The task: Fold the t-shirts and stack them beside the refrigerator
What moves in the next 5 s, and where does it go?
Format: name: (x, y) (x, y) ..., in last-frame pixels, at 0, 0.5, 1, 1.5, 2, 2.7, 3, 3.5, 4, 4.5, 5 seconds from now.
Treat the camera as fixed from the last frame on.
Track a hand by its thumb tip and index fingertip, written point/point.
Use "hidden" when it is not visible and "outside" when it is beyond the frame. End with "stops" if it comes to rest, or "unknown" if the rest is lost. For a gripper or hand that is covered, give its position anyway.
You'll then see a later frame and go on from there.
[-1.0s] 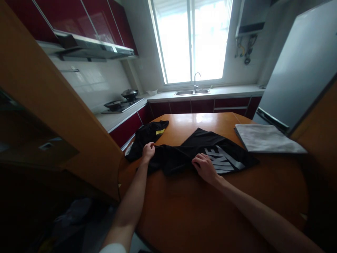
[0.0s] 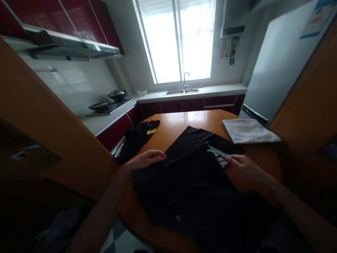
black Nike t-shirt: (194, 179) (193, 166) (189, 157) (190, 150) stops
left hand: (163, 159)/(166, 157) (185, 140)/(186, 136) (172, 132)/(170, 129) (175, 125)/(173, 121) (177, 139)/(180, 133) (181, 169)/(184, 161) (187, 160)/(189, 155) (190, 166)/(193, 158) (193, 168)/(195, 159) (187, 164)/(188, 155) (191, 187)/(193, 167)
right hand: (228, 159)/(225, 162) (214, 155)/(217, 148) (207, 128)/(205, 124) (204, 122)/(206, 119) (199, 135)/(196, 130) (227, 155)/(229, 147) (252, 157)/(253, 147) (234, 158)/(228, 152) (207, 159)/(205, 149) (204, 167)/(201, 157) (201, 185)/(195, 165)

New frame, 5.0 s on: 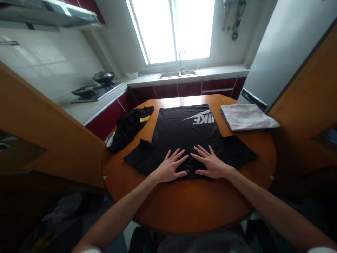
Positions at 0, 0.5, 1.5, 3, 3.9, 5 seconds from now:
left hand: (186, 174)/(189, 155) (183, 167)/(186, 152) (170, 154)/(169, 144) (173, 148)/(172, 140) stops
right hand: (197, 173)/(191, 153) (197, 162)/(193, 148) (203, 152)/(204, 143) (212, 102)/(203, 103) (162, 111)/(158, 115) (199, 125)/(193, 130)

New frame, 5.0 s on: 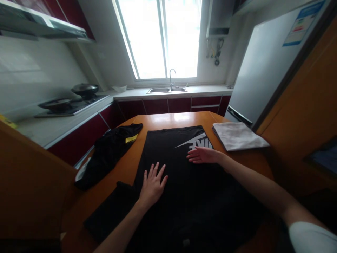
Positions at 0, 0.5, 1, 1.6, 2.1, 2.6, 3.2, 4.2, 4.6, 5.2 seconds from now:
left hand: (166, 176)/(165, 166) (165, 177)/(164, 166) (167, 176)/(165, 166) (175, 227)/(182, 205) (132, 219)/(135, 202) (90, 227)/(87, 230) (149, 213)/(149, 207) (155, 205)/(153, 186) (139, 215)/(146, 198) (147, 220)/(150, 198)
right hand: (195, 147)/(189, 154) (205, 120)/(200, 119) (191, 125)/(186, 128) (214, 216)/(202, 203) (213, 225)/(204, 211) (213, 214)/(208, 204) stops

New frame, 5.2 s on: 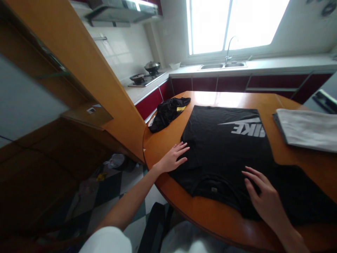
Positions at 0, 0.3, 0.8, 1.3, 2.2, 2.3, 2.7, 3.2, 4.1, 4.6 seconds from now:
left hand: (188, 159)/(191, 148) (193, 155)/(194, 144) (202, 154)/(202, 141) (232, 160)/(238, 150) (243, 167)/(253, 162) (241, 163)/(252, 156) (243, 173)/(254, 174) (243, 173)/(250, 174) (221, 139)/(227, 139) (186, 149)/(189, 147)
right hand: (247, 180)/(243, 174) (249, 181)/(244, 174) (287, 191)/(279, 183) (336, 201)/outside (300, 174)/(298, 167) (276, 173)/(271, 163) (298, 172)/(284, 163) (263, 166)/(263, 153) (256, 162)/(254, 150) (249, 163)/(253, 150)

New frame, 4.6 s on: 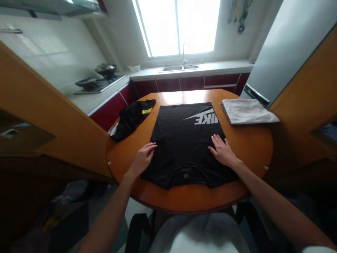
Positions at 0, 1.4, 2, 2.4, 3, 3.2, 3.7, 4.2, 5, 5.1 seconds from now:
left hand: (154, 150)/(158, 147) (166, 152)/(165, 142) (165, 152)/(163, 142) (164, 152)/(161, 142) (153, 144)/(153, 137) (145, 145)/(146, 139) (158, 154)/(162, 151) (154, 164)/(157, 160) (156, 182)/(159, 179) (155, 184)/(159, 181)
right hand: (209, 146)/(210, 136) (202, 149)/(207, 138) (213, 145)/(215, 136) (210, 147)/(212, 137) (223, 140)/(219, 133) (214, 147)/(211, 138) (205, 153)/(206, 142) (217, 150)/(213, 144) (232, 160)/(227, 159) (229, 168)/(225, 168)

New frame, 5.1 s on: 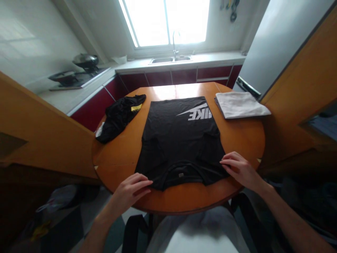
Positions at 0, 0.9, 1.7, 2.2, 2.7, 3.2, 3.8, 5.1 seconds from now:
black Nike t-shirt: (180, 135) (180, 135) (179, 136) (181, 146) (181, 133) (182, 129) stops
left hand: (149, 188)/(153, 183) (135, 180)/(148, 172) (135, 176)/(141, 175) (131, 172)/(134, 174) (150, 136)/(150, 137) (150, 130)/(150, 130) (150, 129)/(149, 128) (171, 142)/(169, 132)
right hand: (225, 165)/(220, 165) (232, 172)/(220, 166) (231, 170)/(225, 169) (233, 161)/(230, 163) (211, 130)/(212, 131) (210, 122)/(211, 123) (209, 121)/(209, 121) (199, 134)/(198, 127)

